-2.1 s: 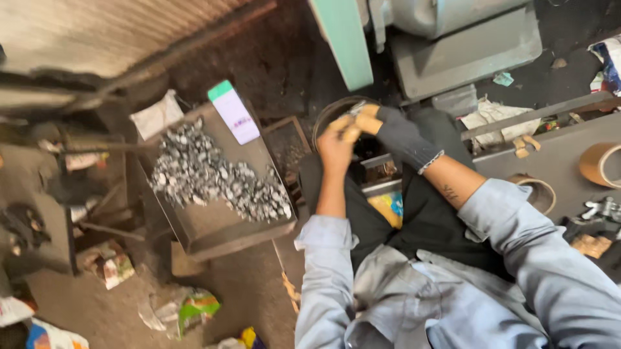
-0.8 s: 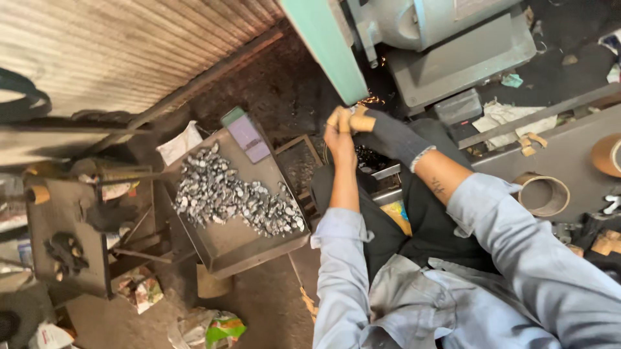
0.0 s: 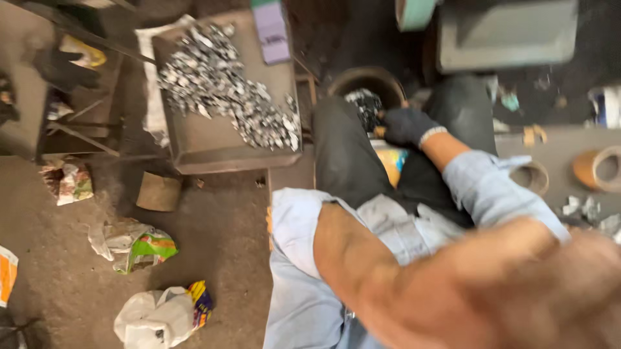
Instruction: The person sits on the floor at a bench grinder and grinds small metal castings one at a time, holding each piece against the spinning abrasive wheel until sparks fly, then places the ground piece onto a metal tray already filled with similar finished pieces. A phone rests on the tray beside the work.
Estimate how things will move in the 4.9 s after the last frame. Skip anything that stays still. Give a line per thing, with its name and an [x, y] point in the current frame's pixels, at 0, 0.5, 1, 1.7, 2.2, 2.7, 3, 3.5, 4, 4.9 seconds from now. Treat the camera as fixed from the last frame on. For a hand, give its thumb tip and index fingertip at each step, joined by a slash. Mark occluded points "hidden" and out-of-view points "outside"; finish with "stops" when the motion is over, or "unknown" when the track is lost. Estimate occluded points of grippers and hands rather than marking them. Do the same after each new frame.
small metal casting: hidden hidden hidden hidden [411, 105] [394, 54] [414, 45] [392, 47] [408, 74] [402, 64]
left hand: [538, 305]/[586, 308] [387, 110]/[379, 79] [296, 65]/[288, 62] [342, 100]/[343, 83] [419, 111]/[426, 113] [395, 56]/[400, 58] [393, 94]/[393, 95] [385, 53]/[384, 44] [419, 85]/[413, 78] [405, 67]/[407, 57]
right hand: [376, 134]/[380, 123] [374, 135]/[380, 126] [370, 134]/[372, 122] [380, 114]/[369, 107] [417, 98]/[403, 101] [388, 58]/[388, 61] [399, 87]/[406, 58] [394, 56]/[387, 58] [409, 74]/[405, 79] [411, 57]/[402, 61]

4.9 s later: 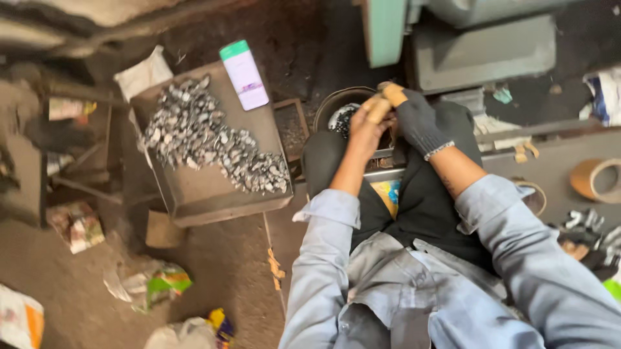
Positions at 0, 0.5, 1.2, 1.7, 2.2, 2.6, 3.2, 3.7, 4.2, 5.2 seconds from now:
small metal casting: [381, 94] [364, 75] hidden hidden hidden hidden hidden hidden hidden hidden
handful of small metal castings: hidden hidden hidden hidden hidden hidden hidden hidden [253, 163] [238, 171]
left hand: [385, 97]/[386, 86] [356, 68]/[352, 56] [398, 141]/[381, 116] [410, 152]/[399, 122] [359, 156]/[352, 135] [278, 124]/[261, 116] [290, 150]/[276, 137] [279, 123]/[260, 111] [281, 129]/[266, 115] [206, 152]/[221, 146]
right hand: [389, 88]/[381, 90] [360, 98]/[355, 91] [509, 124]/[515, 67] unknown

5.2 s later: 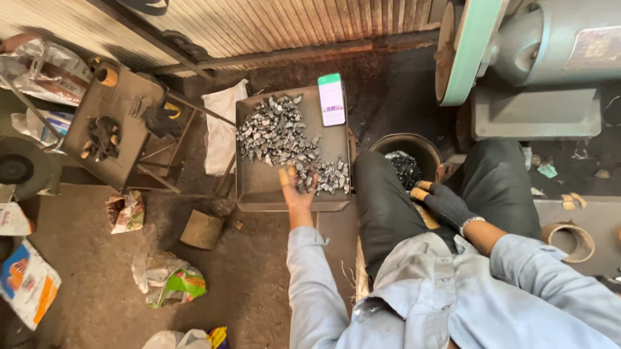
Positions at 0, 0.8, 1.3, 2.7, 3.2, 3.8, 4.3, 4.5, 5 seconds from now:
handful of small metal castings: [305, 178] [316, 169] [309, 177] [432, 208] [423, 159] [408, 195] [413, 183] hidden hidden
small metal casting: hidden hidden hidden [451, 175] [440, 130] [446, 170] [439, 163] [437, 164] [432, 167]
left hand: [288, 155]/[300, 154] [296, 153]/[305, 150] [292, 158]/[297, 155] [454, 183]/[459, 188] [433, 128]/[435, 140] [426, 174]/[428, 181] [429, 166]/[430, 159] [430, 174]/[431, 155] [427, 177]/[426, 162]
right hand: [414, 191]/[414, 191] [416, 193]/[414, 194] [414, 194]/[413, 191] [463, 169]/[455, 163] [426, 129]/[428, 137] [447, 181]/[438, 184] [442, 170]/[445, 163] [441, 173]/[438, 169] [435, 170]/[429, 176]

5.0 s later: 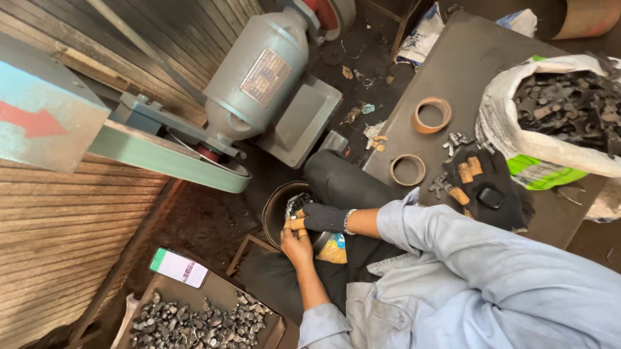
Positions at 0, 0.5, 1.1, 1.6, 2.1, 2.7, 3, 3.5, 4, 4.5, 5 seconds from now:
handful of small metal castings: hidden hidden hidden [305, 238] [281, 209] [283, 214] [284, 217] [286, 222] [285, 223] [284, 225] hidden
small metal casting: [292, 217] [296, 216] [301, 217] [289, 211] [263, 190] [276, 201] [248, 201] hidden hidden hidden hidden
small metal casting: hidden hidden hidden hidden hidden hidden hidden [275, 203] [260, 187] [262, 195] [241, 206]
left hand: [301, 222]/[288, 215] [315, 227]/[306, 224] [323, 227]/[312, 225] [295, 211]/[304, 210] [263, 192]/[268, 188] [283, 209]/[268, 205] [243, 202]/[241, 197] [294, 209]/[285, 204] [272, 187]/[274, 187] [266, 201]/[264, 193] [231, 204]/[229, 201]
right hand: [291, 225]/[296, 227] [297, 221]/[297, 211] [301, 223]/[302, 213] [289, 209]/[287, 214] [258, 198]/[260, 199] [274, 201]/[274, 206] [253, 218]/[251, 215] [281, 211]/[277, 204] [255, 194]/[262, 194] [264, 195]/[261, 200] [256, 220]/[251, 214]

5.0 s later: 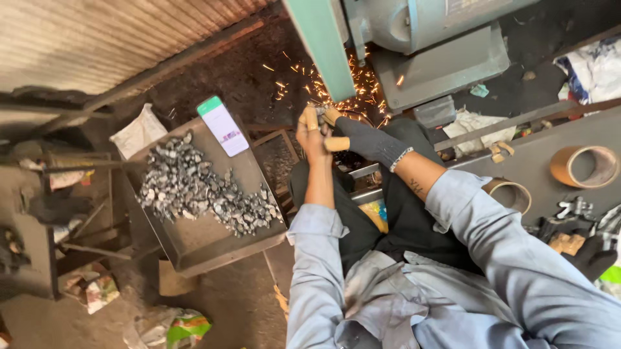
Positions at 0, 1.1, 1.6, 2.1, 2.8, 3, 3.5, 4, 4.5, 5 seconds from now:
handful of small metal castings: hidden [352, 137] hidden hidden hidden hidden [349, 152] hidden hidden hidden
small metal casting: hidden [352, 102] [356, 114] [336, 106] [355, 99] [346, 107] [349, 113] [331, 104] hidden hidden
left hand: [312, 102]/[309, 96] [352, 104]/[358, 104] [356, 145]/[356, 146] [334, 106]/[330, 97] [369, 113]/[365, 104] [367, 111]/[365, 109] [351, 122]/[351, 112] [324, 101]/[310, 89] [260, 128]/[237, 127] [352, 142]/[353, 132]
right hand: [328, 138]/[324, 126] [341, 117]/[343, 114] [355, 159]/[350, 131] [340, 117]/[335, 118] [356, 111]/[356, 114] [352, 107]/[353, 110] [350, 114]/[343, 117] [336, 118]/[326, 114] [341, 174]/[332, 158] [367, 176]/[364, 169]

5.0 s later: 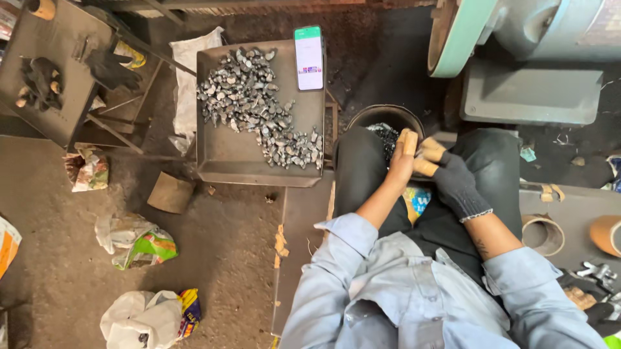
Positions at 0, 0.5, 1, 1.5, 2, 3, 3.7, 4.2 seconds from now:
handful of small metal castings: hidden hidden hidden [419, 124] [416, 132] [406, 137] hidden hidden
small metal casting: [419, 150] [442, 97] [446, 113] [438, 108] [432, 112] [424, 105] hidden hidden
left hand: [420, 128]/[420, 122] [438, 110]/[446, 113] [439, 126]/[441, 128] [442, 111]/[438, 93] [434, 123]/[429, 113] [421, 108]/[425, 104] [321, 102]/[313, 87] [422, 142]/[418, 111]
right hand: [420, 164]/[417, 158] [431, 116]/[429, 112] [430, 129]/[432, 101] [447, 106]/[438, 106] [429, 116]/[424, 118] [430, 107]/[419, 107] [400, 132]/[405, 118] [421, 125]/[411, 126]

